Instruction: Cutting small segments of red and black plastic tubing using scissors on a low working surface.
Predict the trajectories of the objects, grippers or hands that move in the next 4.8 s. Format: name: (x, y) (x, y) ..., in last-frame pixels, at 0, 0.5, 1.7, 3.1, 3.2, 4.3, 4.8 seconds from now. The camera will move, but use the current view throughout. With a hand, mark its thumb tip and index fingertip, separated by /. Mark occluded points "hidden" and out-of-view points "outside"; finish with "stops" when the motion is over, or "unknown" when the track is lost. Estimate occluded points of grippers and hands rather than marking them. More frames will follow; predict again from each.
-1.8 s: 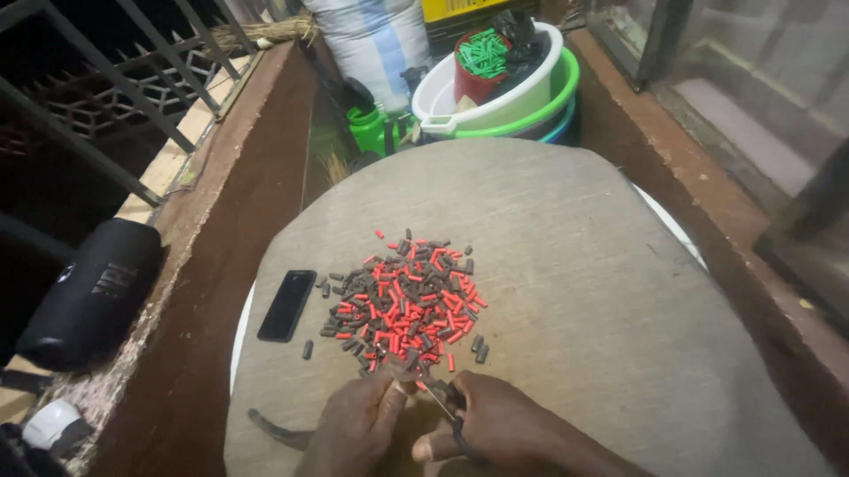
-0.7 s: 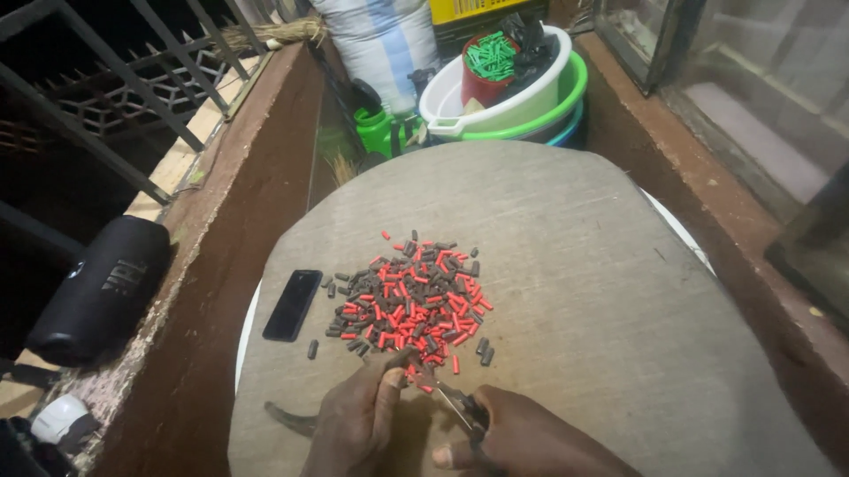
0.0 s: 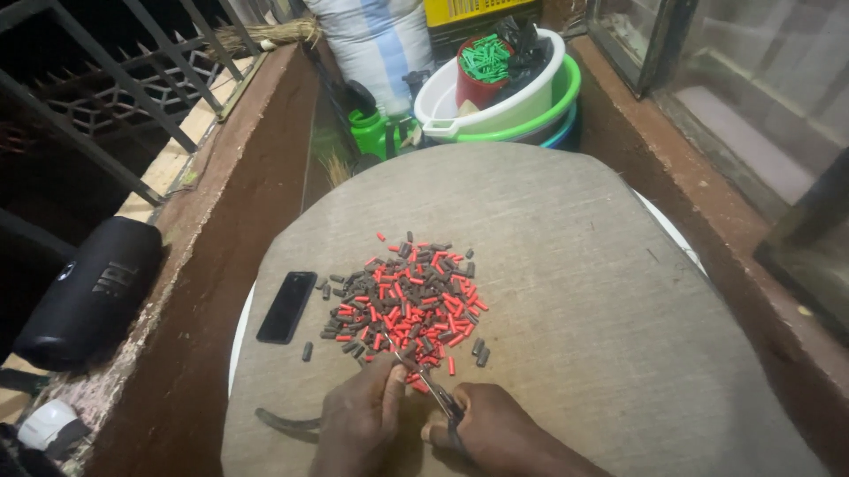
black-handled scissors: (439, 395) (439, 404) (449, 403) (481, 259) (484, 260) (333, 309) (376, 310)
long black plastic tube: (312, 428) (303, 431) (304, 432) (312, 371) (311, 366) (301, 338) (350, 338)
left hand: (399, 372)/(408, 372) (399, 376)/(413, 370) (403, 383)/(399, 398) (362, 304)/(357, 280) (366, 300)/(358, 276) (317, 299)/(322, 289) (376, 305)/(374, 300)
right hand: (425, 431)/(452, 427) (412, 446)/(435, 425) (445, 429)/(469, 431) (465, 289)/(471, 271) (468, 286)/(476, 271) (445, 258)/(429, 257) (445, 275)/(477, 284)

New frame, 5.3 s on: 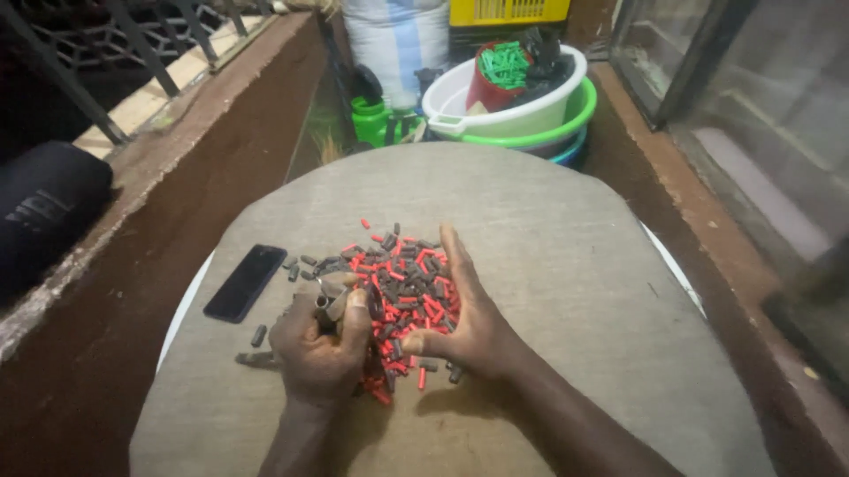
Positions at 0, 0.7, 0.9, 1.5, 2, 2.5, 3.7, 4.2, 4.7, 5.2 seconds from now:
long black plastic tube: (320, 325) (326, 321) (328, 321) (330, 319) (330, 321) (332, 320) (332, 318) stops
left hand: (353, 295)/(350, 290) (360, 297)/(356, 283) (362, 296)/(359, 290) (361, 297)/(358, 288) (362, 297)/(361, 297) (363, 298)/(362, 289) (364, 296)/(361, 288) (366, 298)/(363, 286) stops
right hand: (398, 342)/(447, 226) (557, 245)/(454, 229) (491, 270)/(472, 232) (440, 290)/(418, 286) (416, 318)/(408, 286) (418, 321)/(420, 304) (441, 279)/(443, 290) (444, 274)/(437, 275) (444, 275)/(452, 306) (432, 285)/(438, 296)

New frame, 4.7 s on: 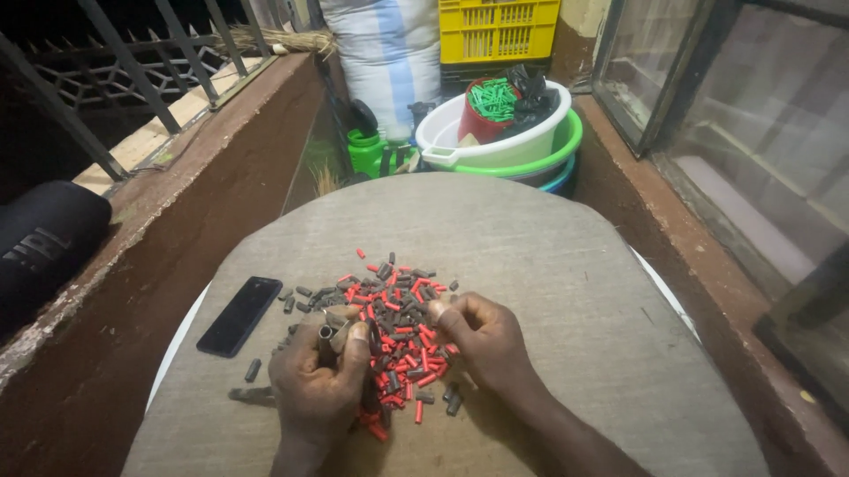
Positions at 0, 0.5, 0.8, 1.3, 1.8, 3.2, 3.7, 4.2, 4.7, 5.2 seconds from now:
black-handled scissors: (373, 339) (372, 340) (362, 342) (369, 364) (370, 372) (416, 384) (425, 391) (438, 380) (451, 368) (451, 368)
long black plastic tube: (326, 350) (328, 348) (324, 351) (329, 350) (331, 352) (409, 329) (385, 381) (414, 324) stops
left hand: (357, 328)/(355, 318) (358, 324)/(358, 316) (356, 326)/(356, 318) (361, 325)/(360, 320) (367, 327)/(365, 316) (344, 343)/(324, 275) (384, 347)/(397, 315) (401, 348)/(393, 285) (421, 343)/(414, 290) (343, 318)/(393, 301)
right hand: (434, 303)/(443, 335) (423, 313)/(429, 325) (434, 318)/(438, 306) (398, 409)/(418, 318) (403, 363)/(398, 318) (406, 337)/(387, 344) (422, 320)/(439, 308) (366, 390)/(385, 305) (396, 366)/(380, 319) (423, 340)/(414, 343)

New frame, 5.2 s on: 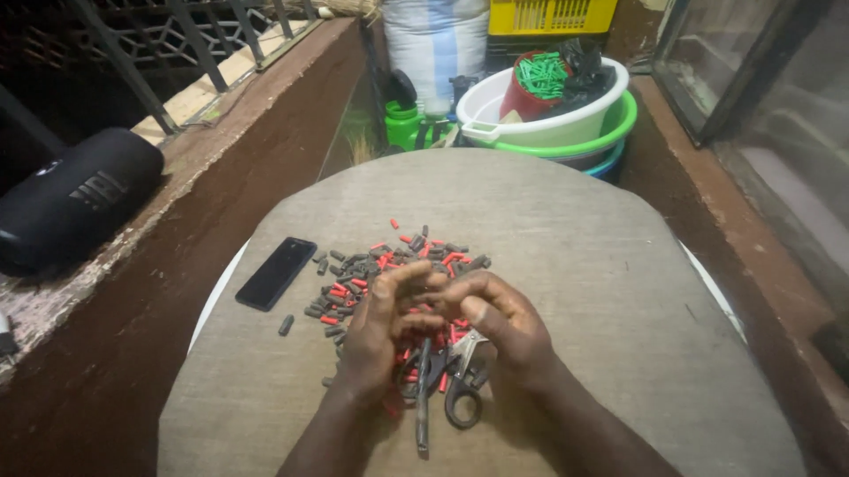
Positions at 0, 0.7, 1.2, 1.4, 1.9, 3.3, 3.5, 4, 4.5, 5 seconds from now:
left hand: (383, 277)/(431, 267) (438, 317)/(456, 372) (340, 298)/(452, 278) (347, 294)/(457, 274) (338, 296)/(445, 274) (330, 298)/(434, 279) (404, 291)/(417, 295) (495, 353)/(501, 366) (446, 342)/(496, 305) (485, 331)/(485, 326)
right hand: (462, 306)/(451, 309) (423, 353)/(413, 389) (410, 345)/(396, 328) (413, 349)/(434, 363) (406, 376)/(417, 360) (397, 372)/(379, 336) (422, 333)/(418, 328) (522, 286)/(417, 307) (500, 290)/(488, 354) (485, 288)/(492, 361)

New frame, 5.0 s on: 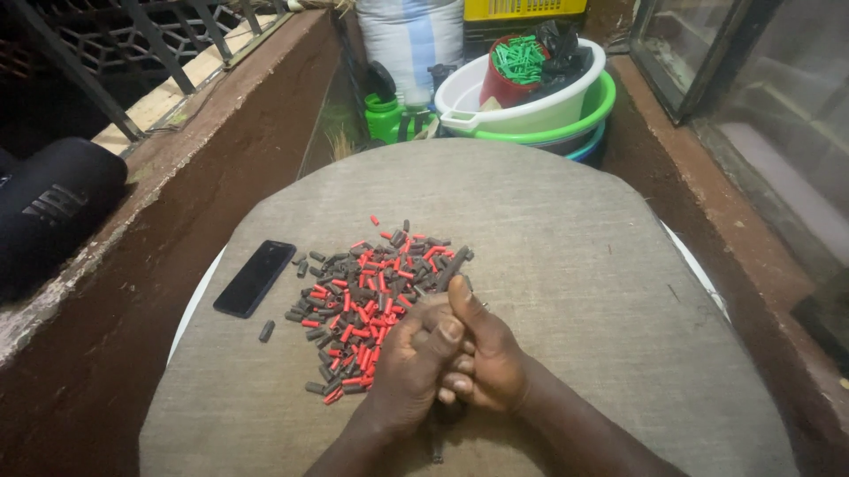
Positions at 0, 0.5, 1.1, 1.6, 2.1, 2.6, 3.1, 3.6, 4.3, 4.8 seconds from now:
left hand: (458, 323)/(462, 318) (487, 345)/(495, 308) (421, 319)/(448, 273) (450, 333)/(464, 290) (448, 330)/(462, 300) (389, 288)/(366, 340) (413, 304)/(388, 342) (392, 320)/(332, 237) (377, 331)/(395, 339) (378, 334)/(403, 336)
right hand: (456, 280)/(467, 353) (533, 251)/(431, 285) (423, 337)/(417, 319) (417, 329)/(413, 364) (427, 336)/(418, 359) (427, 301)/(476, 326) (417, 329)/(436, 329) (401, 359)/(445, 236) (466, 317)/(452, 327) (457, 329)/(408, 292)

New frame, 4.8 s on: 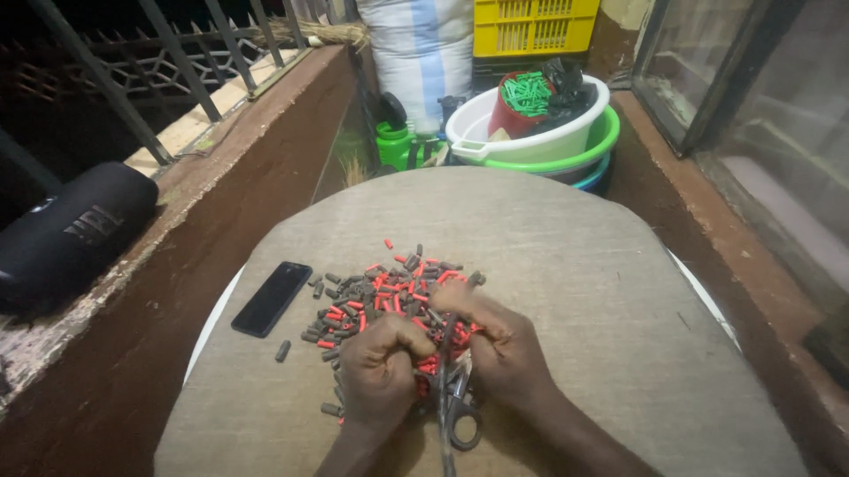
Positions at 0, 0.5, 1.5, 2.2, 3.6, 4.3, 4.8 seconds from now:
left hand: (400, 355)/(425, 358) (408, 360)/(424, 365) (454, 332)/(427, 279) (387, 310)/(411, 274) (329, 330)/(433, 285) (355, 331)/(448, 335) (371, 333)/(445, 367)
right hand: (477, 351)/(431, 314) (472, 354)/(452, 357) (395, 392)/(407, 304) (409, 395)/(396, 316) (421, 427)/(401, 381) (416, 416)/(406, 363) (409, 394)/(403, 381)

